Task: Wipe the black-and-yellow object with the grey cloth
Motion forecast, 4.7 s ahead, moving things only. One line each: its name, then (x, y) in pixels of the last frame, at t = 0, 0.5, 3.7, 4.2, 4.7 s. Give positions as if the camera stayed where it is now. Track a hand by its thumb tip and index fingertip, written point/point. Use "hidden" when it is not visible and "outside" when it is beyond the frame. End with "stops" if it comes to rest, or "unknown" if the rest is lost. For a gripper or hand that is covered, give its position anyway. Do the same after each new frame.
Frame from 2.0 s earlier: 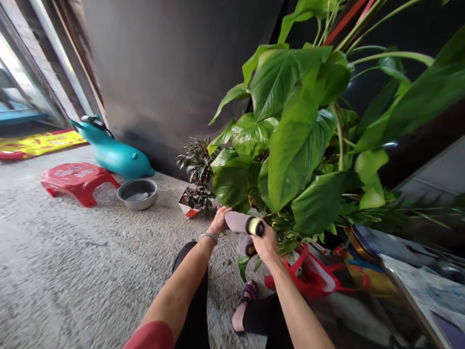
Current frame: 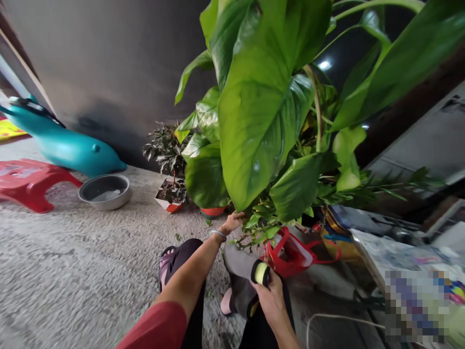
grey cloth with black-and-yellow object: (246, 271) (239, 225) (246, 265) (252, 265) (277, 264)
left hand: (247, 222)/(246, 217) (221, 203)/(228, 203) (242, 248)/(240, 245) unknown
right hand: (252, 275)/(252, 267) (246, 230)/(247, 226) (257, 267)/(255, 258) (261, 276)/(259, 265) (277, 279)/(276, 270)

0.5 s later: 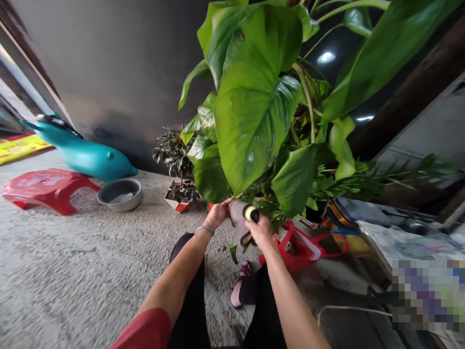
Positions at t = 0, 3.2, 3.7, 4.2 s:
grey cloth with black-and-yellow object: (243, 218) (252, 255) (257, 255) (281, 252)
left hand: (226, 199)/(232, 199) (248, 241)/(246, 239) unknown
right hand: (250, 222)/(251, 219) (261, 256)/(260, 249) (266, 264)/(264, 255) (281, 266)/(280, 258)

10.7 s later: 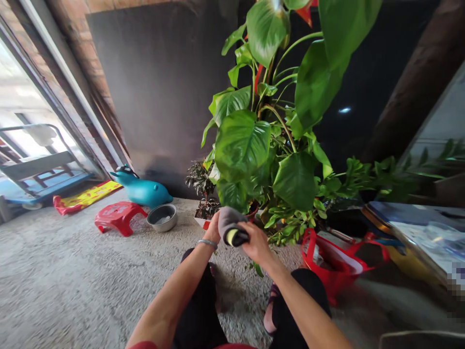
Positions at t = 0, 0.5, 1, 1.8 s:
grey cloth with black-and-yellow object: (232, 228) (290, 239) (290, 246) (344, 202)
left hand: (228, 206)/(230, 207) (269, 216)/(269, 215) (271, 194)/(273, 195) (267, 194)/(268, 194)
right hand: (244, 238)/(233, 227) (298, 243)/(301, 239) (305, 245)/(294, 232) (342, 215)/(346, 203)

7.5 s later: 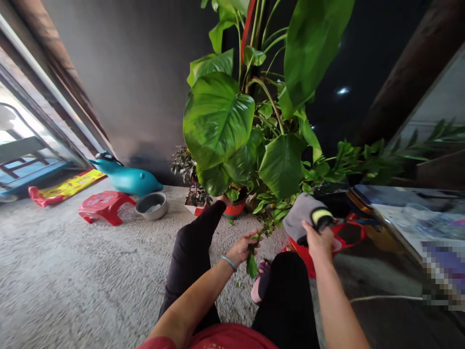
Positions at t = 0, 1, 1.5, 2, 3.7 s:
grey cloth with black-and-yellow object: (307, 217) (282, 260) (282, 255) (273, 239) (234, 228)
left hand: (259, 243)/(257, 233) (247, 234)/(246, 231) (255, 206)/(256, 201) (239, 199)/(238, 195) (232, 190)/(239, 198)
right hand: (300, 222)/(306, 222) (287, 261)/(287, 265) (288, 254)/(287, 259) (279, 238)/(279, 240) (237, 231)/(233, 224)

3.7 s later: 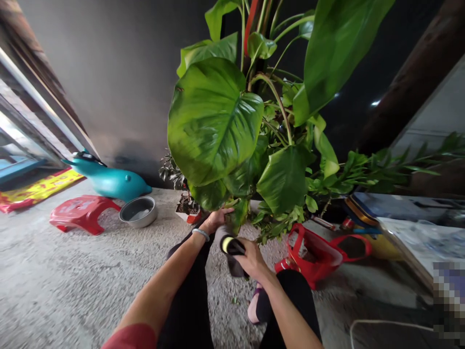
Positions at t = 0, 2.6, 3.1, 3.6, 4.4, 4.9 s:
grey cloth with black-and-yellow object: (232, 249) (232, 249) (229, 228) (261, 240) (279, 184) (252, 261)
right hand: (236, 252)/(231, 244) (239, 249)/(238, 243) (233, 235)/(230, 226) (268, 242)/(272, 242) (281, 206)/(282, 188) (265, 260)/(260, 247)

